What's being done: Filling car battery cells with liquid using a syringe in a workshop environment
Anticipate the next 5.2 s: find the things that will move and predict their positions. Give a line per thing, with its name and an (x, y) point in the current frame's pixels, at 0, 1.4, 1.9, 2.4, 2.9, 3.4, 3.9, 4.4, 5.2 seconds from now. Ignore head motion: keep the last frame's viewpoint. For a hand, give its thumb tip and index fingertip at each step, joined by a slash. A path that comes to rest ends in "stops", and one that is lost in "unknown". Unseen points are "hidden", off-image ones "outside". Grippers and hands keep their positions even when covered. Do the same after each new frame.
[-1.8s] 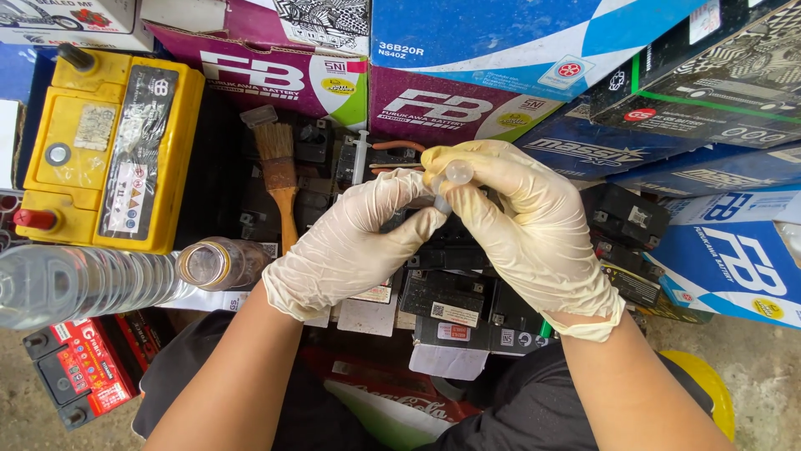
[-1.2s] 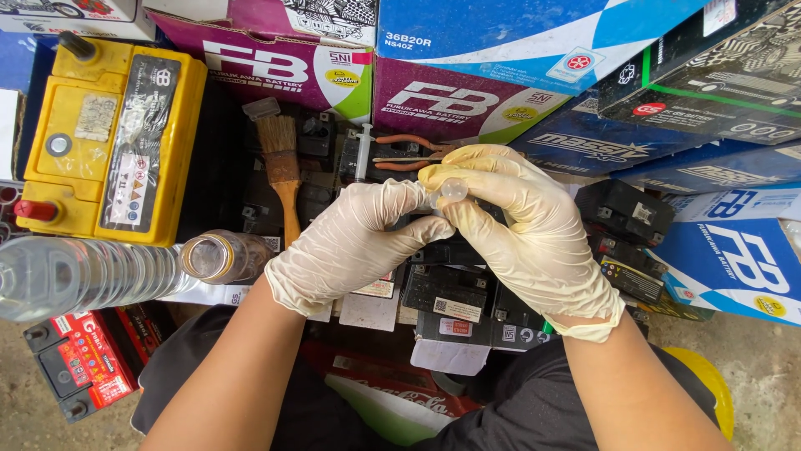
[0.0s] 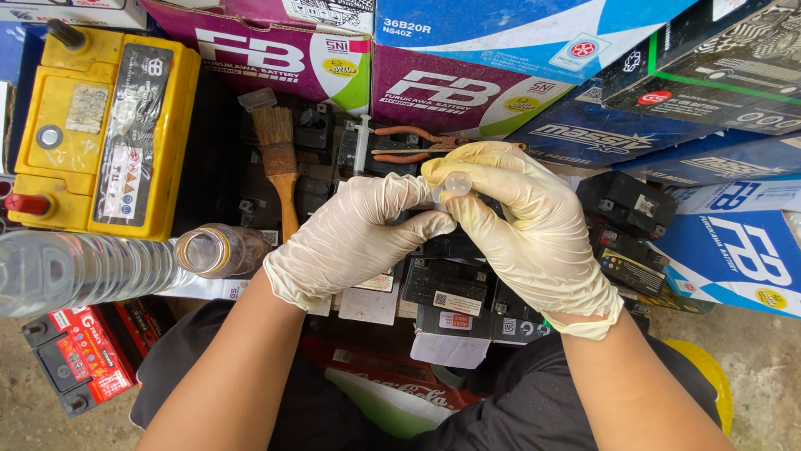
large clear plastic syringe with green-hub needle: (449, 192) (459, 169) (461, 168) (459, 179) (454, 183) (460, 179) stops
left hand: (446, 222)/(462, 195) (452, 211)/(462, 182) (451, 194)/(476, 175) (450, 176)/(470, 167) (448, 166)/(457, 204) (453, 166)/(452, 206) (462, 164)/(457, 205) (452, 178)/(481, 142) (449, 183)/(478, 140)
right hand: (447, 193)/(436, 179) (463, 144)/(460, 132) (466, 146)/(463, 129) (464, 154)/(461, 140) (459, 162)/(453, 150) (473, 159)/(448, 147) (479, 154)/(454, 140) (477, 155)/(455, 134) (472, 163)/(453, 143)

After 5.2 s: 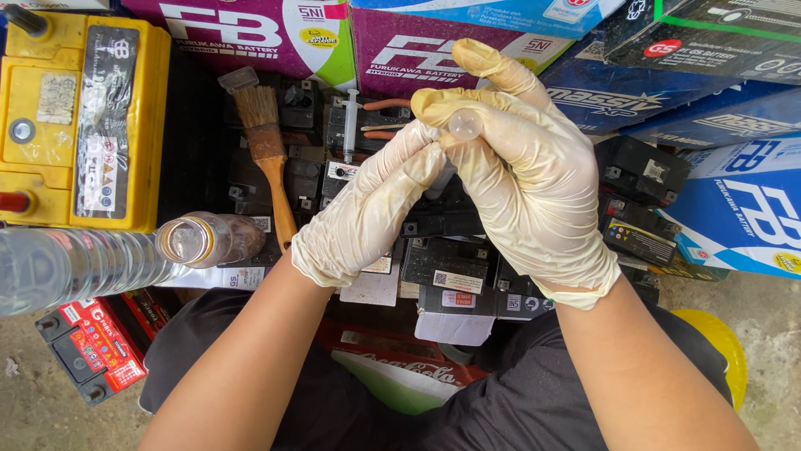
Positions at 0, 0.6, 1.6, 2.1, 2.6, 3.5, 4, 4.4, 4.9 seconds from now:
large clear plastic syringe with green-hub needle: (451, 153) (454, 151) (474, 148) (473, 144) (452, 127) (436, 126) (408, 126) (385, 323) outside
left hand: (433, 157)/(464, 107) (436, 166)/(470, 118) (445, 171)/(479, 177) (448, 168)/(482, 162) (435, 159)/(474, 162) (423, 157)/(465, 152) (405, 161)/(444, 143) (347, 287)/(385, 243) (333, 374)/(315, 360)
right hand: (452, 132)/(431, 111) (459, 129)/(440, 104) (493, 117)/(462, 85) (487, 126)/(462, 74) (576, 119)/(566, 66) (535, 118)/(523, 83) (532, 122)/(520, 83) unknown

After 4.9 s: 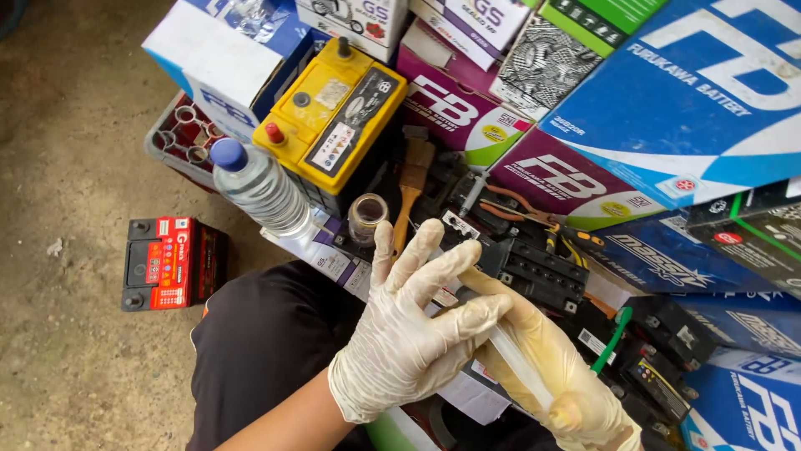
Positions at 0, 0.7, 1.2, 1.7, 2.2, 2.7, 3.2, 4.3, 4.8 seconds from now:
large clear plastic syringe with green-hub needle: (498, 338) (471, 281) (458, 272) (456, 266) (450, 260) (449, 254) (455, 249) (637, 256) (629, 250)
left hand: (486, 327)/(504, 303) (405, 259)/(439, 265) (411, 241)/(435, 254) (415, 242)/(444, 246) (414, 239)/(445, 238) (419, 241)/(451, 240) (422, 232)/(454, 233) (574, 203)/(579, 225) (571, 212)/(582, 222)
right hand: (569, 410)/(458, 259) (534, 307)/(475, 262) (531, 324)/(442, 251) (531, 295)/(454, 245) (529, 282)/(462, 246) (518, 265)/(473, 252) (523, 258)/(481, 243) (651, 253)/(661, 225) (646, 248)/(655, 223)

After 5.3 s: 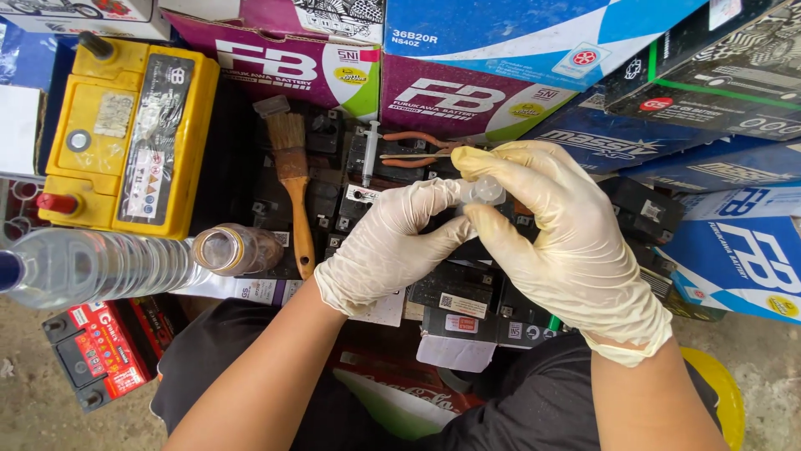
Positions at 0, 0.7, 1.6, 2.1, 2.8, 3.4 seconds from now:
right hand: (474, 202)/(464, 154) (463, 199)/(454, 173) (477, 190)/(472, 172) (487, 175)/(484, 167) (498, 168)/(491, 158) (492, 164)/(480, 159)

